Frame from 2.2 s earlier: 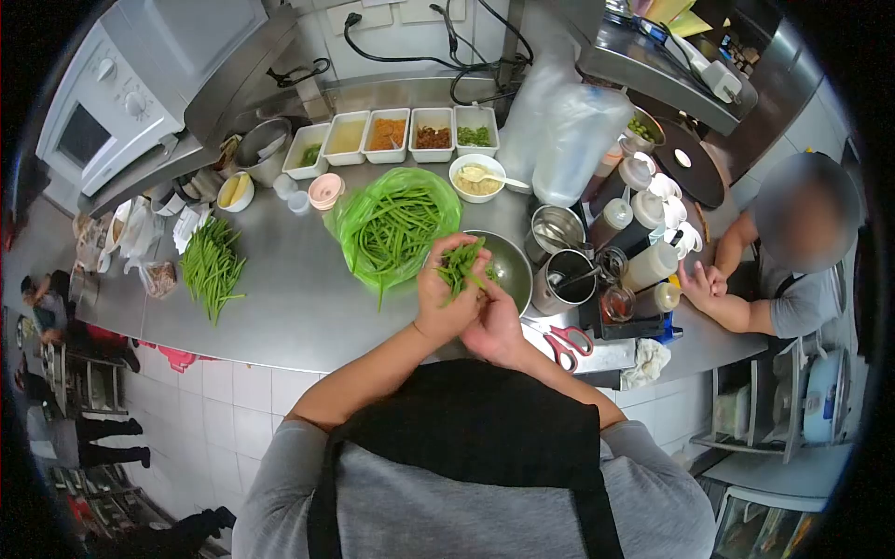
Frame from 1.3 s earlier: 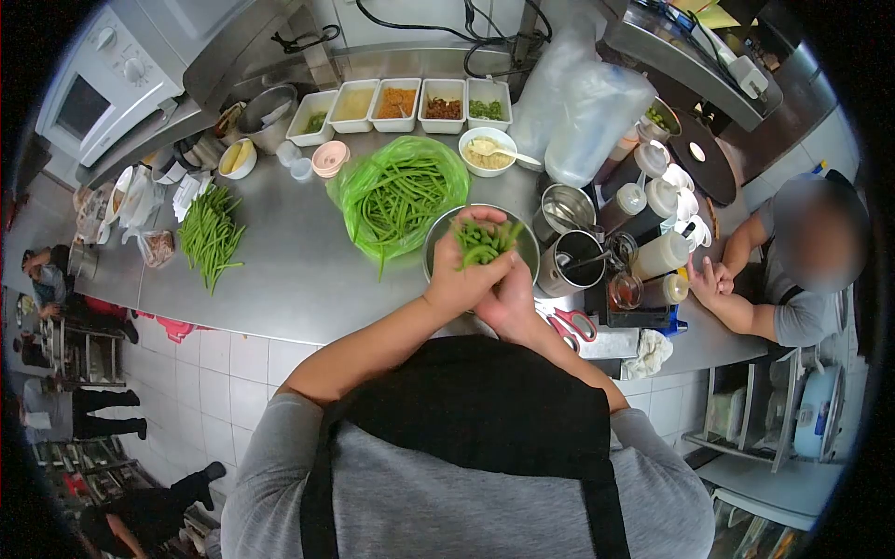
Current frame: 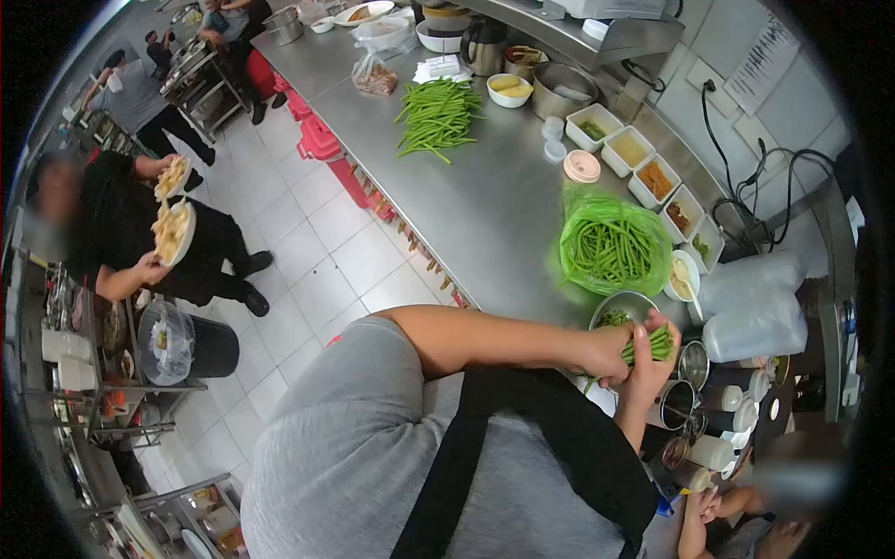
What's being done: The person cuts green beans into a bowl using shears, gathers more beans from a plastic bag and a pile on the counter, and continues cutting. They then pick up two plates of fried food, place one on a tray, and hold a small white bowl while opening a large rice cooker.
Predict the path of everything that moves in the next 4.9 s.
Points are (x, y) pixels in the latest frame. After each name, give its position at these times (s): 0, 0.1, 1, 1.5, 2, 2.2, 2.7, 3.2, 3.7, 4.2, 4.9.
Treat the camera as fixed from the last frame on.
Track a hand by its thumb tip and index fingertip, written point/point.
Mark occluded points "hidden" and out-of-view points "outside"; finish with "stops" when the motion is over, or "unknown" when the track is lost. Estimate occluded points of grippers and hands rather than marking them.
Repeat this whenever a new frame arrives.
bunch of green beans: (643, 348) (623, 367) (578, 328) (472, 299) (431, 286) (406, 290) (426, 228) (529, 223) (518, 231) stops
white square plate of darker fried pieces: (173, 233) (173, 233) (173, 233) (173, 233) (595, 262) (569, 261) (492, 412) (520, 482) (533, 478) (536, 487) outside
white square plate of golden fried strips: (172, 177) (172, 177) (172, 177) (172, 177) (172, 177) (172, 177) (172, 177) (172, 177) (447, 175) (454, 175) (563, 438)
left hand: (625, 383)/(634, 364) (624, 393)/(627, 384) (604, 340)/(603, 330) (505, 300)/(502, 297) (456, 286)/(451, 284) (426, 291)/(423, 290) (432, 258)/(434, 246) (516, 244)/(524, 196) (429, 199)/(423, 182) (430, 183)/(440, 179) (467, 345)/(484, 328)
right hand: (641, 329)/(657, 317) (648, 334)/(680, 305) (669, 359)/(664, 338) (548, 263)/(532, 263) (541, 253)/(534, 249) (534, 253)/(540, 250) (492, 360)/(510, 336) (507, 438)/(538, 417) (510, 444)/(541, 423) (507, 466)/(539, 447) outside/(572, 544)

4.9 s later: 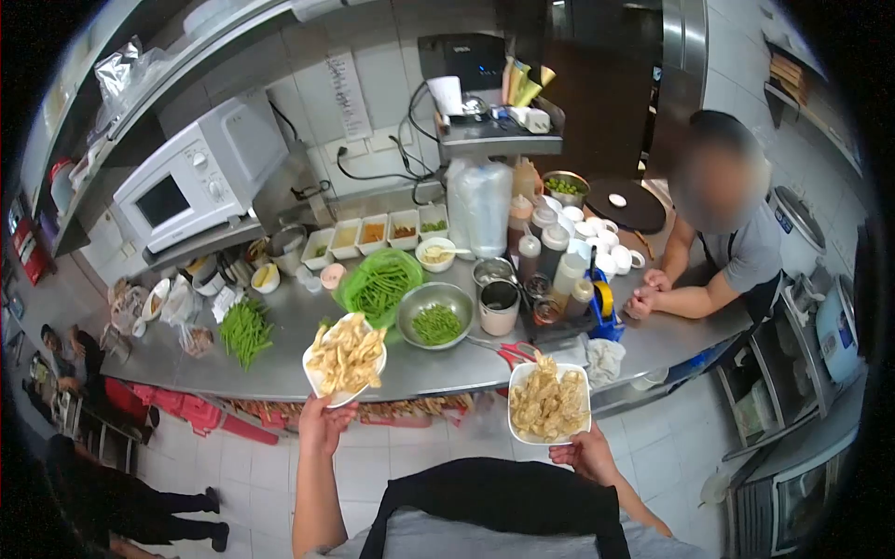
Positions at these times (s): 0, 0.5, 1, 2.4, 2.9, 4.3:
white square plate of darker fried pieces: (548, 401) (649, 402) (670, 343) (661, 313) stops
white square plate of golden fried strips: (345, 358) (536, 332) (632, 270) (669, 254) stops
left hand: (326, 397)/(332, 386) (500, 367)/(492, 356) (596, 299)/(588, 290) (654, 280)/(636, 276) stops
right hand: (574, 438)/(571, 419) (660, 437)/(655, 422) (678, 375)/(676, 366) (677, 228)/(676, 222) (657, 237)/(648, 231) (666, 237)/(664, 234)

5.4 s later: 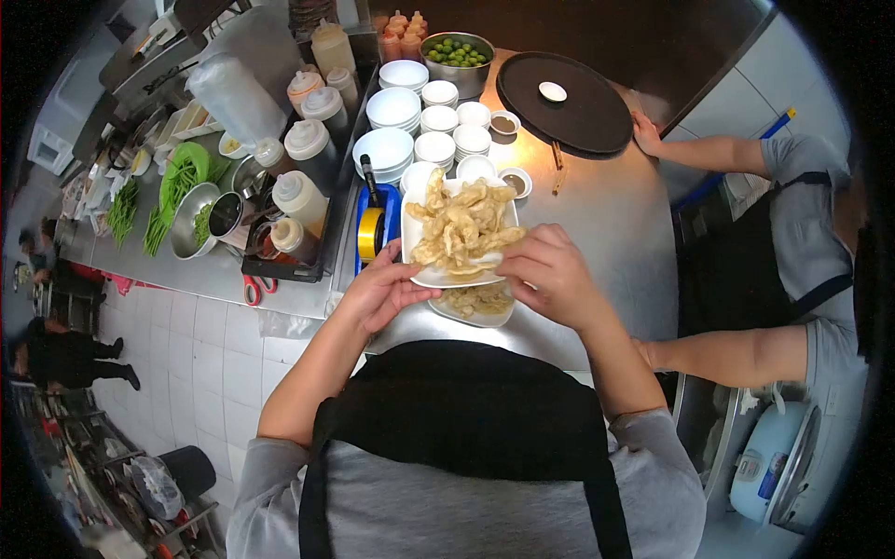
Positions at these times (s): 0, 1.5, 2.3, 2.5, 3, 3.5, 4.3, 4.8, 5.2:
white square plate of golden fried strips: (460, 232) (439, 229) (441, 236) (442, 235) (451, 241) (477, 188) (601, 104) stops
wooden clothespin: (557, 154) hidden (571, 227) (559, 211) (514, 169) (515, 121) (629, 107) (624, 104) hidden
left hand: (416, 264)/(415, 240) (398, 272)/(394, 240) (397, 276)/(390, 247) (397, 275)/(393, 246) (407, 277)/(400, 246) (441, 219)/(431, 196) (402, 235)/(406, 212) (393, 242)/(396, 220) (345, 316)/(353, 290)
right hand: (516, 275)/(510, 271) (578, 187)/(580, 176) (587, 228)/(581, 218) (574, 216)/(572, 212) (538, 154)/(540, 147) (539, 212)/(519, 199) (604, 121)/(605, 113) (585, 121)/(584, 126) (414, 163)/(400, 156)

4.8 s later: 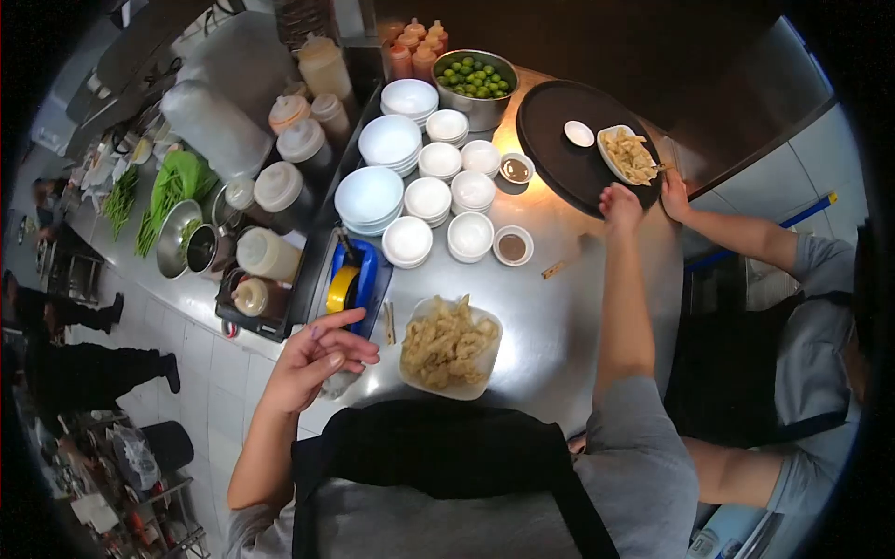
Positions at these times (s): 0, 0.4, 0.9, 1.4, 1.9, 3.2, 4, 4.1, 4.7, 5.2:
small white rice bowl: (369, 196) (369, 196) (364, 202) (360, 162) (283, 465) (710, 503) (746, 443) (754, 438) (766, 412) (796, 408)
left hand: (343, 356)/(356, 315) (298, 409)/(307, 382) (219, 441)/(216, 417) (145, 417)/(170, 377) (210, 450)/(292, 452) (733, 499)/(724, 499) (766, 444)/(758, 436) (774, 435)/(768, 430) (787, 410)/(782, 405) (813, 416)/(811, 406)
right hand: (609, 181)/(607, 185) (397, 225)/(383, 213) (366, 221)/(368, 213) (348, 209)/(356, 203) (280, 533)/(274, 531) (786, 515)/(790, 507) unknown

